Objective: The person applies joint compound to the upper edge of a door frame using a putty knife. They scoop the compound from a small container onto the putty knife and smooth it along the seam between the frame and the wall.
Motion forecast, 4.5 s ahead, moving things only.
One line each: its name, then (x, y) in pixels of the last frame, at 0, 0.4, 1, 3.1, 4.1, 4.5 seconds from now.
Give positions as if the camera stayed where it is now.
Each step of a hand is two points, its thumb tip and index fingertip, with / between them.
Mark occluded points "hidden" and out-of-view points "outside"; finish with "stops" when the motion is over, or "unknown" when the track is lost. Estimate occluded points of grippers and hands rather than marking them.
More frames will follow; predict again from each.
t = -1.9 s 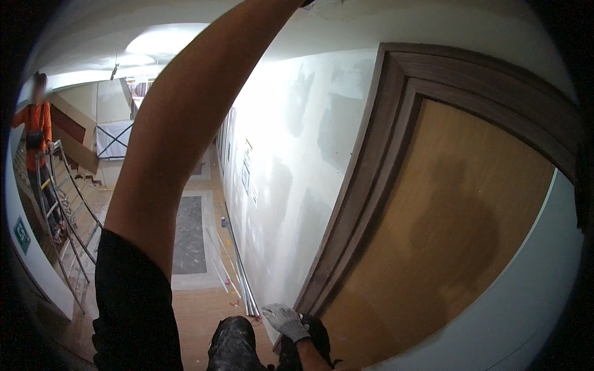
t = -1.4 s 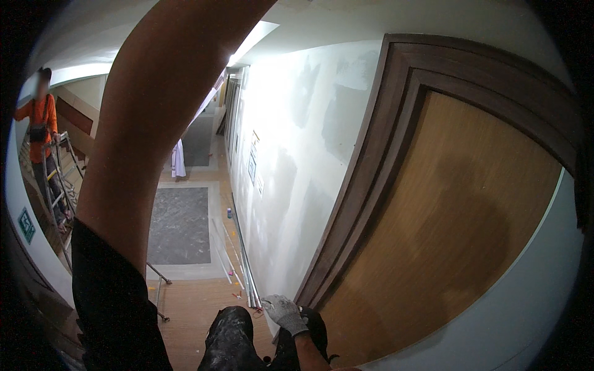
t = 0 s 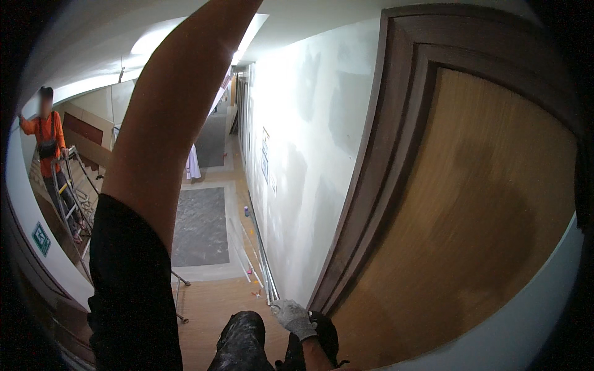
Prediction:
wide putty knife coated with compound: hidden hidden hidden hidden (307, 103) (312, 114)
right hand: (274, 307)/(276, 304) (275, 308)/(278, 305) (271, 310)/(274, 306) (269, 307)/(269, 303) (315, 135)/(307, 136) (294, 131)/(296, 121)

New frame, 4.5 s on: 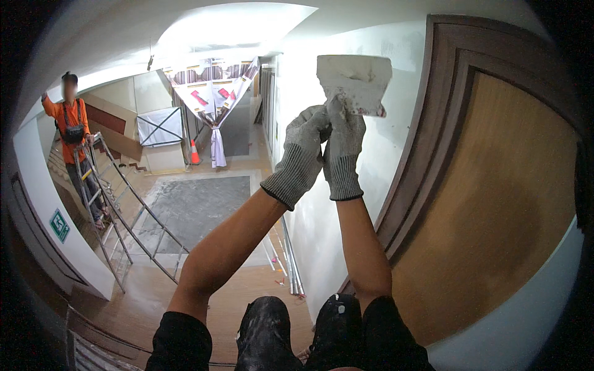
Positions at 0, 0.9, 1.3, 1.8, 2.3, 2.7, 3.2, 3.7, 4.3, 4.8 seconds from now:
wide putty knife coated with compound: (354, 85) (398, 10) (387, 3) outside outside outside outside hidden hidden outside
left hand: (327, 108)/(334, 109) (229, 218)/(234, 217) (191, 292)/(192, 287) (151, 277)/(154, 270) (195, 301)/(197, 297) (242, 309)/(239, 302) (235, 313)/(232, 306) (234, 310)/(230, 304) (234, 318)/(231, 311) (244, 311)/(242, 304)
right hand: (335, 102)/(337, 94) outside/(406, 4) outside outside outside outside outside outside outside outside

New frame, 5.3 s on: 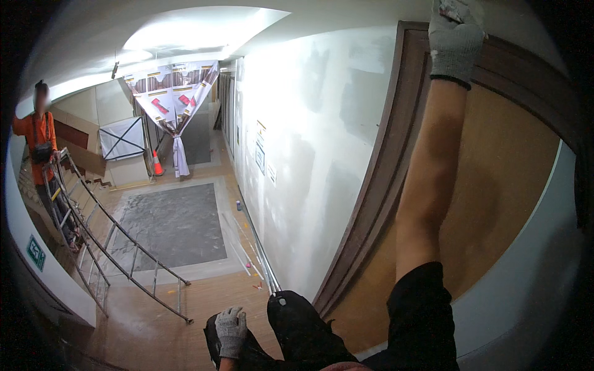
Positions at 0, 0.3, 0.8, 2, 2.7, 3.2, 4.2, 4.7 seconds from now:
wide putty knife coated with compound: (452, 8) hidden hidden (356, 20) outside (497, 17) (351, 30) outside
right hand: (457, 10)/outside outside outside (349, 23)/(346, 20) outside (464, 18)/(482, 10) (355, 28)/(357, 20) (352, 1)/outside

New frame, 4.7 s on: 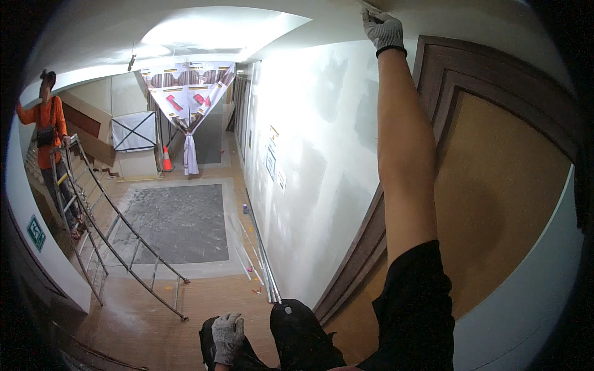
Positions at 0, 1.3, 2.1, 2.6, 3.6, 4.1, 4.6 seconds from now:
wide putty knife coated with compound: (370, 8) hidden hidden (518, 43) (411, 62) (358, 82) (342, 112)
left hand: (241, 321)/(238, 316) (245, 319)/(244, 315) (248, 321)/(248, 317) (250, 322)/(251, 317) (248, 324)/(247, 318) (246, 325)/(245, 319) (244, 330)/(244, 324)

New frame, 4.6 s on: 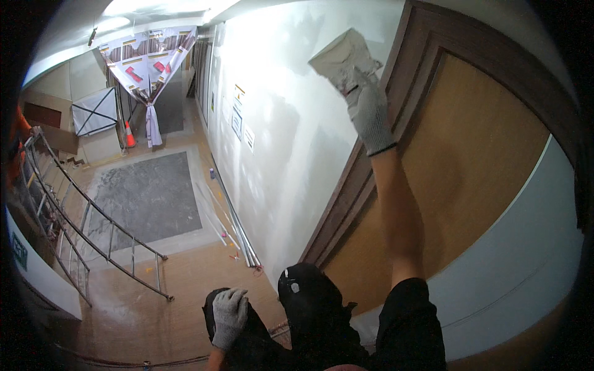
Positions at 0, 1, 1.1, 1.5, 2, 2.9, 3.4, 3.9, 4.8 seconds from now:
wide putty knife coated with compound: (344, 61) outside outside (333, 53) (388, 12) outside outside outside outside
left hand: (245, 299)/(244, 292) (248, 276)/(246, 271) (245, 260)/(242, 253) (295, 169)/(294, 161) (327, 331)/(327, 331) (351, 357)/(355, 354) (344, 361)/(348, 358) (342, 358)/(347, 355) (333, 366)/(339, 363)
right hand: (362, 66)/(356, 57) (350, 8)/outside (338, 6)/outside (359, 64)/(352, 57) (406, 6)/(393, 9) outside outside outside outside

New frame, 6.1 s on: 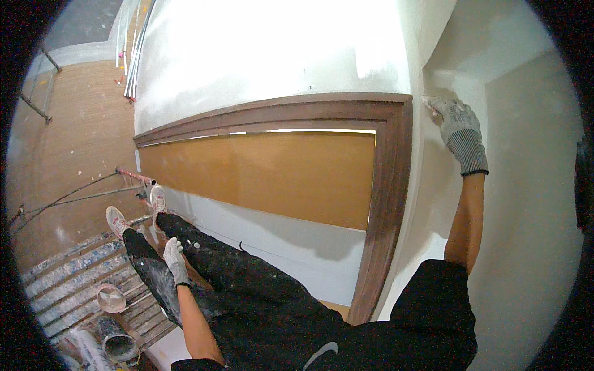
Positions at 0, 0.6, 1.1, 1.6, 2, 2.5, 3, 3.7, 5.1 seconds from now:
wide putty knife coated with compound: (433, 105) (449, 112) (443, 83) (434, 108) (432, 79) stops
right hand: (443, 113)/(434, 101) (457, 131)/(452, 116) (440, 100)/(432, 75) (444, 120)/(435, 100) (436, 95)/(429, 77) (439, 87)/(427, 72) stops

